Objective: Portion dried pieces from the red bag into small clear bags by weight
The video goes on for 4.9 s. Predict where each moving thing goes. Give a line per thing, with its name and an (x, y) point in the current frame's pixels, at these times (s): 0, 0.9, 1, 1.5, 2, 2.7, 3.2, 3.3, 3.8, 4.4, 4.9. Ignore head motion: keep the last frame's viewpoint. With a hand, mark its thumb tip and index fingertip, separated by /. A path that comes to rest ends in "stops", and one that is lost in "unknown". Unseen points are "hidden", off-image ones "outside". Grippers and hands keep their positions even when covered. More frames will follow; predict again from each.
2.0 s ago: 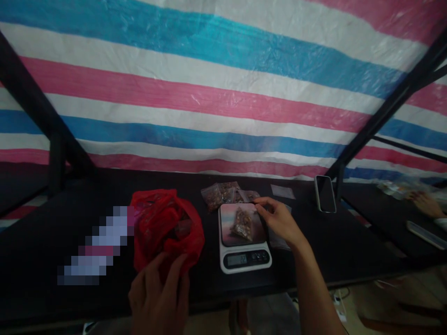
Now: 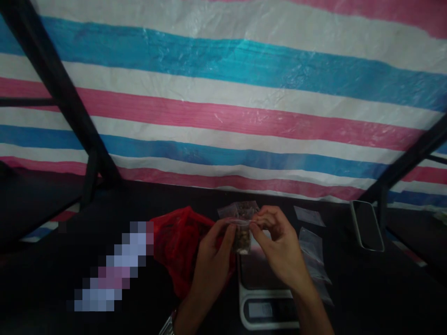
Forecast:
small clear bag filled with dried pieces: (242, 236) (229, 236) (229, 236) (257, 212) (244, 217) (253, 220) stops
small clear zip bag: (311, 244) (311, 244) (311, 244) (311, 244) (311, 244) (317, 245) (321, 246) (319, 239) (218, 277) (114, 317) (151, 321)
red plastic bag: (186, 247) (186, 247) (186, 247) (186, 247) (186, 247) (186, 247) (186, 247) (186, 247) (186, 247) (184, 255) (195, 267)
left hand: (236, 224)/(240, 223) (225, 225)/(230, 225) (225, 225)/(230, 225) (205, 219)/(208, 207) (197, 223)/(208, 218) (212, 221)/(215, 220) (248, 249)/(252, 243) (267, 262)/(271, 243) (247, 271)/(237, 233) (173, 277)/(187, 270) (181, 299)/(191, 283)
right hand: (250, 221)/(257, 214) (230, 223)/(237, 213) (230, 223)/(237, 212) (263, 203)/(271, 201) (244, 222)/(240, 221) (294, 221)/(286, 218) (312, 249)/(311, 248) (310, 241)/(309, 241) (242, 257)/(234, 248) (208, 275)/(194, 268) (227, 292)/(233, 288)

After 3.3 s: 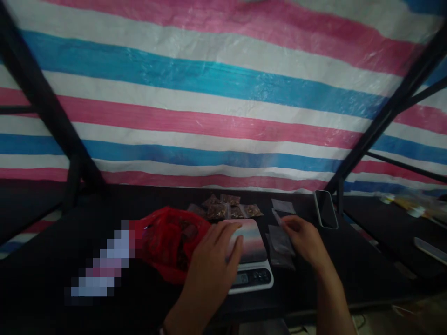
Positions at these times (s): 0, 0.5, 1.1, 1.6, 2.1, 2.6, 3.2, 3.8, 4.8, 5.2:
small clear zip bag: (278, 219) (194, 240) (118, 277) (146, 285) (116, 305) (126, 318) (108, 303) (100, 301) (126, 296) (117, 298)
red plastic bag: (172, 244) (172, 244) (170, 244) (178, 252) (177, 259) (176, 266) (180, 259) (169, 260) (144, 272) (144, 272)
small clear scoop cup: (189, 233) hidden hidden hidden hidden (200, 292) (197, 275) (194, 261) (174, 270) (178, 259)
left hand: (238, 239)/(243, 225) (224, 247)/(215, 219) (162, 257)/(174, 253) (170, 277)/(178, 266) (155, 286)/(150, 276) (171, 294)/(154, 289) (158, 276)/(143, 272) (156, 271)/(142, 267) (157, 280)/(164, 259) (159, 273)/(161, 259)
right hand: (276, 223)/(277, 224) (217, 234)/(211, 229) (193, 257)/(180, 253) (208, 265)/(214, 264) unknown

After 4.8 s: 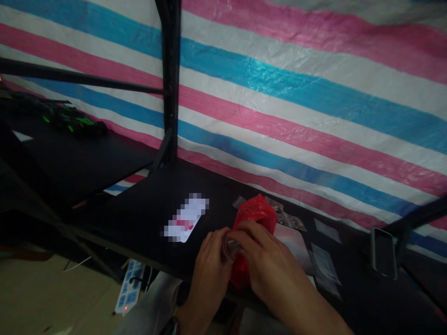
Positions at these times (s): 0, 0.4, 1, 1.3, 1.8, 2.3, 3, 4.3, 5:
small clear zip bag: (228, 248) (224, 246) (220, 250) (219, 249) (219, 242) (218, 242) (219, 237) (213, 244) (215, 238)
red plastic bag: (251, 233) (251, 233) (251, 233) (251, 233) (247, 240) (249, 233) (250, 238) (239, 242) (239, 242)
small clear scoop cup: (235, 245) (240, 237) (231, 245) (242, 233) hidden hidden (247, 234) (219, 241) (231, 226)
left hand: (226, 246)/(231, 232) (230, 242)/(228, 231) (231, 246)/(233, 235) (229, 248)/(227, 236) (230, 252)/(226, 234) (231, 240)/(222, 229) (233, 232)/(222, 221) (220, 242)/(228, 223) (222, 239)/(226, 229)
right hand: (251, 257)/(223, 238) (248, 243)/(227, 231) (242, 247)/(220, 236) (249, 242)/(235, 228) (259, 240)/(243, 226) (256, 240)/(240, 229) (249, 241)/(239, 229) (225, 246)/(208, 235) (242, 232)/(231, 223)

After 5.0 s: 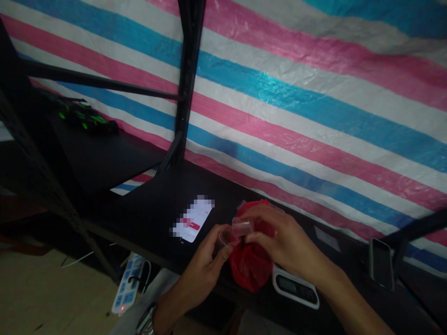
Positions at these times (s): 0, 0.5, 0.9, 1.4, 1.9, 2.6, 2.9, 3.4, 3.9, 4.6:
small clear zip bag: (225, 239) (232, 237) (230, 234) (219, 229) (217, 229) (227, 235) (232, 241) (230, 239) (230, 236) (216, 230)
small clear scoop cup: (242, 228) hidden hidden hidden hidden (261, 237) (246, 229) (243, 235) (239, 235) (254, 239)
left hand: (232, 240)/(235, 231) (240, 245)/(235, 234) (240, 235)/(238, 232) (241, 231)/(231, 227) (238, 229)/(228, 226) (241, 231)/(233, 223) (246, 243)/(240, 228) (234, 239)/(237, 226) (239, 239)/(238, 218) (227, 224)/(223, 222)
right hand: (251, 234)/(242, 225) (265, 244)/(253, 233) (264, 242)/(251, 228) (263, 246)/(247, 234) (255, 249)/(242, 236) (261, 244)/(254, 230) (248, 237)/(242, 223) (248, 241)/(236, 229) (249, 237)/(227, 230) (263, 245)/(250, 241)

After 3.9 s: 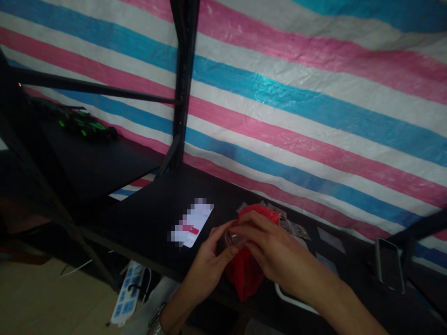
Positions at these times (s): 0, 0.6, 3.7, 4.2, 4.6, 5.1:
small clear zip bag: (229, 240) (215, 234) hidden hidden hidden (262, 234)
red plastic bag: (250, 250) (249, 246) (247, 241) (246, 243) (251, 241) (251, 241)
small clear scoop cup: (237, 238) (255, 242) hidden hidden (260, 244) (274, 228)
left hand: (238, 242)/(237, 221) (226, 227)/(222, 225) unknown
right hand: (248, 241)/(226, 234) (264, 248)/(250, 245) (260, 239)/(249, 235) (248, 258)/(236, 243) (255, 252)/(250, 239) (273, 236)/(270, 221)

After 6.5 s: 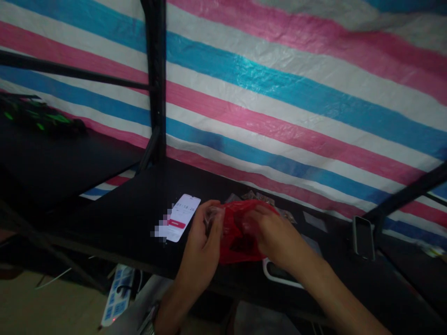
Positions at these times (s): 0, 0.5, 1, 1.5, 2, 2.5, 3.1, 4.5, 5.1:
small clear zip bag: (211, 220) (203, 229) (203, 226) (201, 224) (205, 226) (223, 234) (223, 232) (222, 230) (227, 232)
small clear scoop cup: (237, 223) (229, 226) (232, 227) (234, 229) (236, 231) (234, 223) (236, 225) (227, 226) (241, 212)
left hand: (223, 212)/(219, 205) (217, 234)/(203, 215) (219, 223)/(208, 211) (223, 219)/(207, 207) (222, 222)/(210, 208) (235, 230)/(225, 218) (224, 233)/(227, 223) (226, 236)/(229, 218) (229, 235)/(230, 214)
right hand: (256, 227)/(241, 223) (233, 232)/(221, 223) (246, 240)/(230, 230) (239, 248)/(221, 234) (240, 243)/(232, 228) (240, 232)/(232, 220) (237, 232)/(227, 225) (232, 230)/(212, 221) (247, 216)/(239, 206)

